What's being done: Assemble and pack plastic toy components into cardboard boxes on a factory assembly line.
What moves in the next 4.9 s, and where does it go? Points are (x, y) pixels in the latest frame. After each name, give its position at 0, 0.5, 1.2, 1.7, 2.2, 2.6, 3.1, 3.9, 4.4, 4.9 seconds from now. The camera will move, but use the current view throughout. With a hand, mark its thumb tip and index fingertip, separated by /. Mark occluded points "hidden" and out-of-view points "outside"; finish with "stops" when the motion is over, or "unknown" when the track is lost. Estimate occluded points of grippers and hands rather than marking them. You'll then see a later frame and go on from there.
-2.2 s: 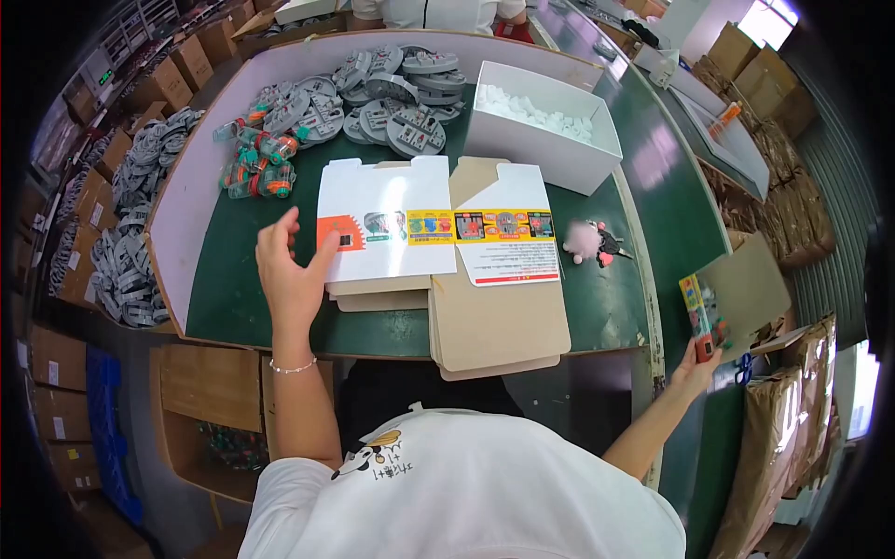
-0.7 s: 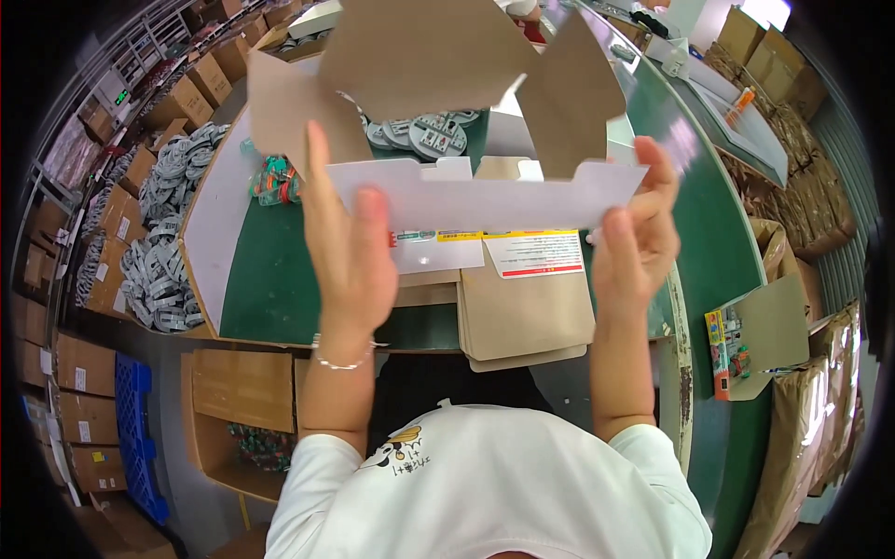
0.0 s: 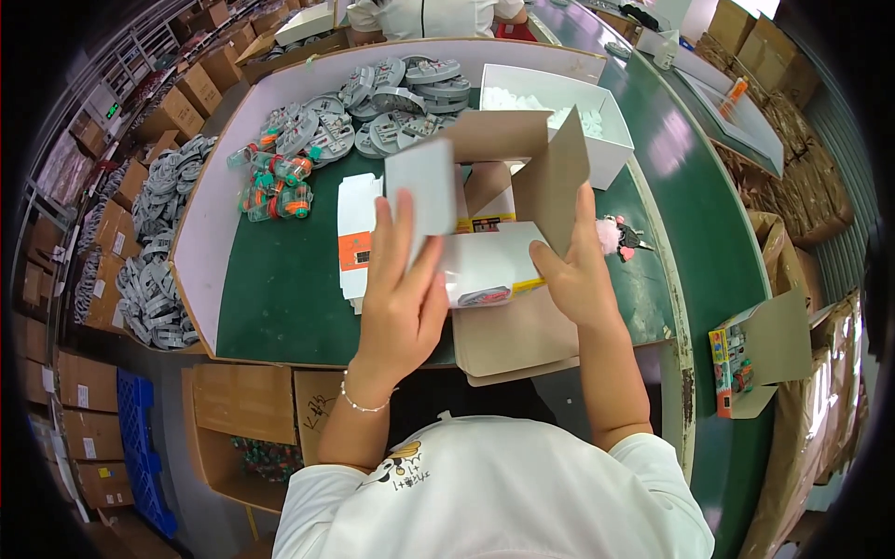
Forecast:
printed cardboard toy box: (489, 212) (462, 199) (459, 205) (452, 212) (436, 100) (452, 185) (470, 197) (436, 175) stops
left hand: (430, 268)/(434, 216) (436, 258)/(414, 187) (415, 258)/(410, 159) (447, 273)/(427, 173) (454, 237)/(334, 122) (448, 269)/(436, 228) (448, 281)/(434, 269) (379, 137)/(369, 120) (358, 125)/(350, 125) (305, 110)/(303, 110)
right hand: (541, 245)/(567, 161) (530, 216)/(539, 142) (503, 199)/(492, 159) (466, 189)/(487, 170) (544, 184)/(527, 160) (493, 242)/(464, 214) (487, 272)/(477, 263) (554, 121)/(567, 142) (541, 126)/(543, 119) (588, 82)/(597, 79)

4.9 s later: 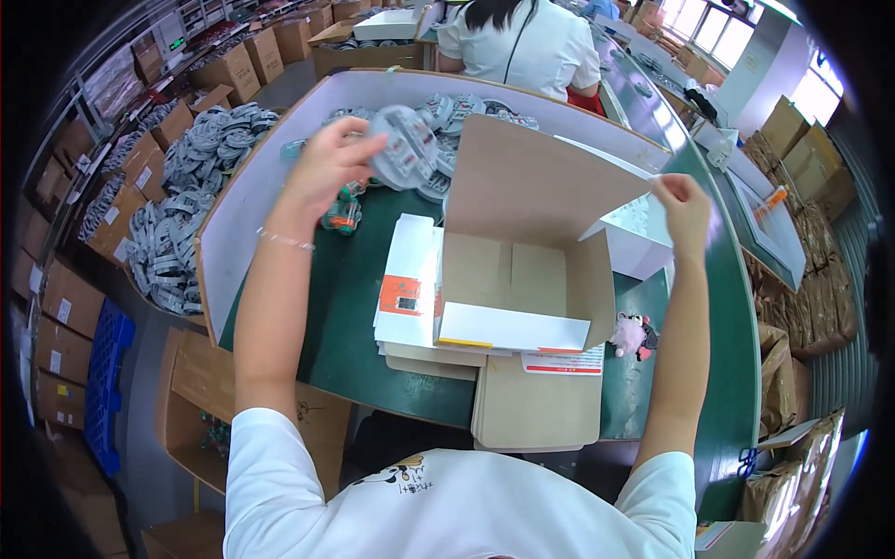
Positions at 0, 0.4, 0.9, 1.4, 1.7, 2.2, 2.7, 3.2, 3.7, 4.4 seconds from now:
printed cardboard toy box: (524, 263) (524, 263) (524, 263) (524, 263) (524, 263) (524, 263) (518, 264) (516, 277) (618, 268) (736, 379)
printed cardboard toy box: (492, 358) (492, 358) (492, 358) (492, 358) (492, 358) (492, 358) (492, 358) (492, 358) (492, 358) (507, 320)
round gray plastic toy base: (403, 147) (421, 256) (493, 345) (485, 284) (479, 287) (497, 295) (497, 295) (497, 295) (614, 294) (721, 376)
small white plastic cap: (654, 184) (554, 301) (514, 377) (494, 277) (482, 280) (498, 290) (498, 290) (498, 290) hidden hidden
clear toy with green and orange parts: hidden hidden hidden (312, 181) (315, 170) (317, 151) (552, 268) (544, 278) (618, 289) (718, 406)
left hand: (383, 137)/(378, 134) (360, 302)/(345, 266) (475, 389)/(447, 355) (333, 169)/(310, 164) (338, 161)/(307, 164) (276, 157)/(258, 137) (557, 325)/(567, 307) (548, 373)/(555, 342) (378, 312)/(359, 285) (387, 301)/(355, 259)
right hand: (653, 183)/(661, 181) (569, 304)/(578, 292) (488, 388)/(548, 303) (481, 319)/(497, 230) (467, 325)/(487, 240) (587, 334)/(627, 287) (597, 333)/(591, 298) (577, 331)/(566, 313) (643, 345)/(615, 358) (713, 412)/(731, 418)

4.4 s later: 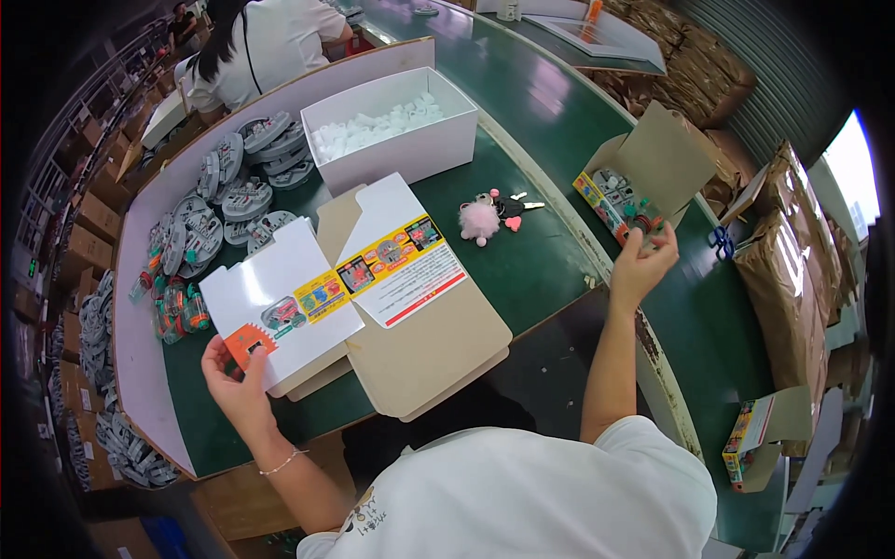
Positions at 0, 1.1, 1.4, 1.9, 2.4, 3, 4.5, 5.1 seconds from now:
printed cardboard toy box: (636, 182) (656, 217) stops
printed cardboard toy box: (350, 291) (288, 252) (242, 234) (294, 253) (315, 253) (307, 235) (250, 157) (299, 192)
round gray plastic toy base: (613, 190) (628, 222) stops
clear toy with green and orange parts: (638, 219) (654, 251) stops
left hand: (258, 346)/(220, 332) (249, 409)/(221, 346) (246, 346)/(148, 296) (249, 334)/(192, 307) (302, 318)/(274, 268) (280, 290)/(213, 220) (321, 242)/(244, 203) (303, 268)/(290, 258)
right hand: (641, 228)/(665, 222) (319, 245)/(315, 191) (391, 250)/(408, 243) (370, 256)/(380, 169) (390, 251)/(353, 170) (346, 187)/(332, 127) (316, 180)/(280, 161) (331, 251)/(315, 244)

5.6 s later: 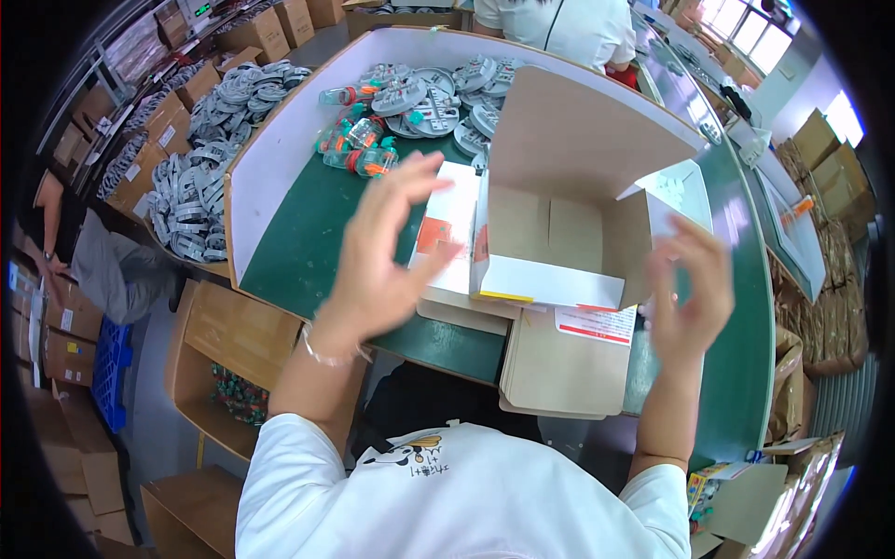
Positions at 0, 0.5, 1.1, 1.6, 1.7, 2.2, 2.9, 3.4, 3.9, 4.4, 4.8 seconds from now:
printed cardboard toy box: (562, 217) (562, 217) (562, 217) (562, 217) (562, 217) (562, 217) (562, 217) (562, 217) (574, 237) (609, 244) (754, 351)
printed cardboard toy box: (529, 314) (529, 314) (529, 314) (529, 314) (529, 314) (529, 314) (529, 314) (529, 314) (529, 314) (529, 314) (530, 290)
round gray plastic toy base: (400, 96) (403, 97) (406, 120) (504, 236) (533, 275) (544, 313) (511, 240) (510, 236) (510, 233) (557, 244) (741, 320)
small white plastic cap: hidden hidden hidden (540, 314) (532, 322) (559, 340) (517, 230) (517, 229) (517, 227) (549, 230) hidden
clear toy with green and orange parts: (364, 161) (364, 161) (364, 161) (364, 161) (364, 161) (364, 161) (354, 167) (564, 278) (586, 247) (609, 246) (737, 353)
left hand: (465, 245)/(449, 187) (405, 94)/(371, 102) (394, 122)/(384, 111) (471, 285)/(423, 233) (497, 319)/(453, 268) (518, 339)/(489, 294) (334, 183)/(336, 158) (527, 284)/(524, 262) (585, 313)/(600, 280) (506, 300)/(506, 276) (444, 273)/(411, 221)
right hand: (652, 254)/(664, 243) (640, 188)/(641, 171) (680, 159)/(689, 150) (552, 342)/(566, 301) (541, 348)/(555, 313) (516, 377)/(599, 282) (499, 280)/(526, 212) (668, 273)/(671, 244) (639, 281)/(612, 266) (646, 283)/(633, 285) (730, 390)/(721, 385)

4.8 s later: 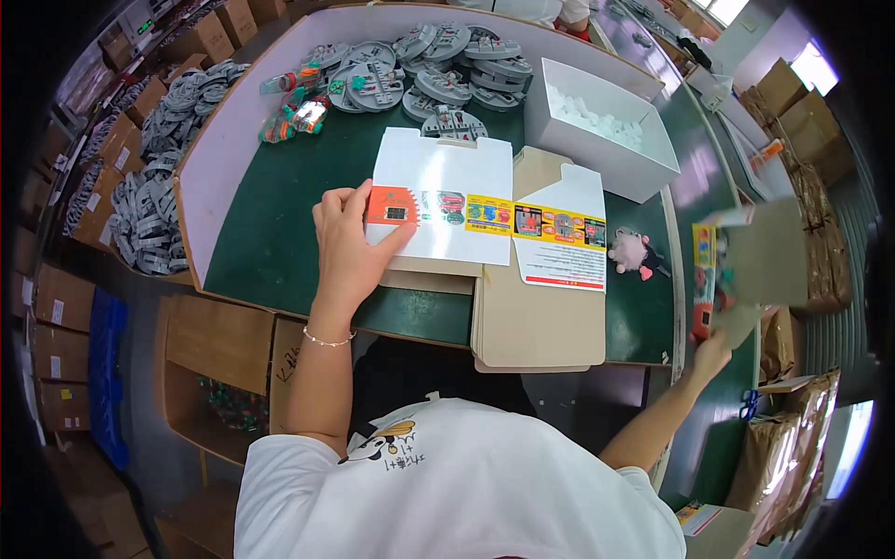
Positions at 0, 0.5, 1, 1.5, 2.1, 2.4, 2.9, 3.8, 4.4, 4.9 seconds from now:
printed cardboard toy box: (738, 273) (757, 379) stops
printed cardboard toy box: (496, 238) (489, 229) (521, 250) (518, 187) (526, 222) (523, 227) (499, 202) (500, 206) (508, 209) (518, 93)
round gray plastic toy base: (722, 252) (730, 281) (744, 374) stops
clear toy with green and orange parts: (723, 288) (730, 315) (740, 405) stops
left hand: (405, 228)/(366, 182) (402, 221)/(369, 165) (417, 352)/(452, 254) (455, 251)/(383, 156) (478, 276)/(509, 235) (485, 290)/(502, 246) (438, 199)/(441, 123) (462, 246)/(474, 160) (482, 274)/(511, 157) (514, 256)/(437, 130)
right hand: (721, 325)/(711, 321) (740, 332)/(756, 337) (593, 243)/(601, 222) (647, 292)/(661, 275) (579, 273)/(622, 208) (582, 267)/(627, 195) (578, 208)/(602, 146) (547, 212)/(564, 178) (530, 185)/(559, 164) (595, 233)/(603, 180)

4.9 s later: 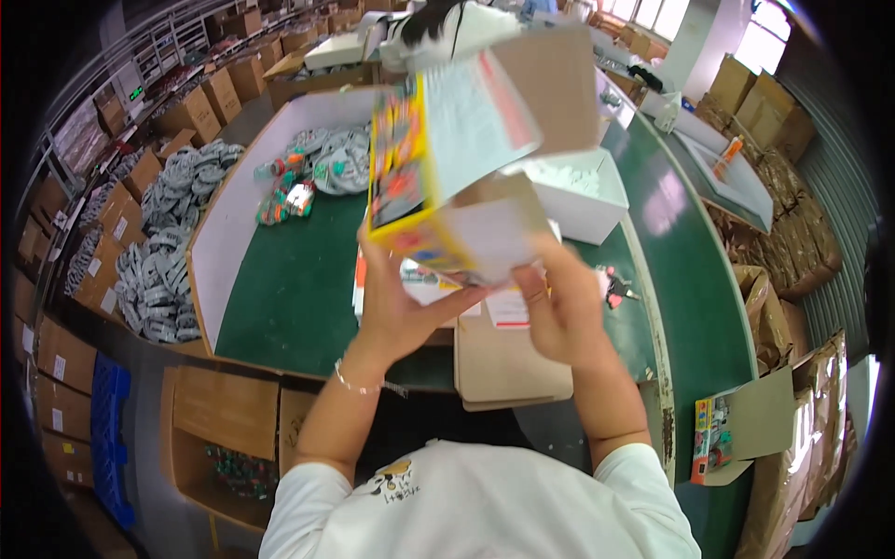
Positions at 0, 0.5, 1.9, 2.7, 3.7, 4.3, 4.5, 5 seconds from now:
printed cardboard toy box: (461, 168) (467, 243) (475, 236) (465, 216) stops
round gray plastic toy base: hidden hidden (345, 146) (345, 146) (336, 171) (412, 218) (430, 236) (458, 244)
small white plastic cap: hidden hidden hidden hidden (575, 156) (458, 247) (461, 263) (482, 254)
left hand: (471, 302)/(398, 210) (448, 323)/(443, 294) (431, 322)/(416, 318) (345, 169)/(325, 161) (331, 167)/(322, 171) (420, 301)/(387, 282) (444, 327)/(415, 302) (353, 224)/(337, 206)
right hand: (527, 270)/(522, 227) (477, 306)/(456, 273) (530, 310)/(523, 311) (560, 180)/(568, 186) (570, 157)/(578, 153) (466, 276)/(475, 228) (466, 295)/(479, 242) (447, 288)/(475, 198)

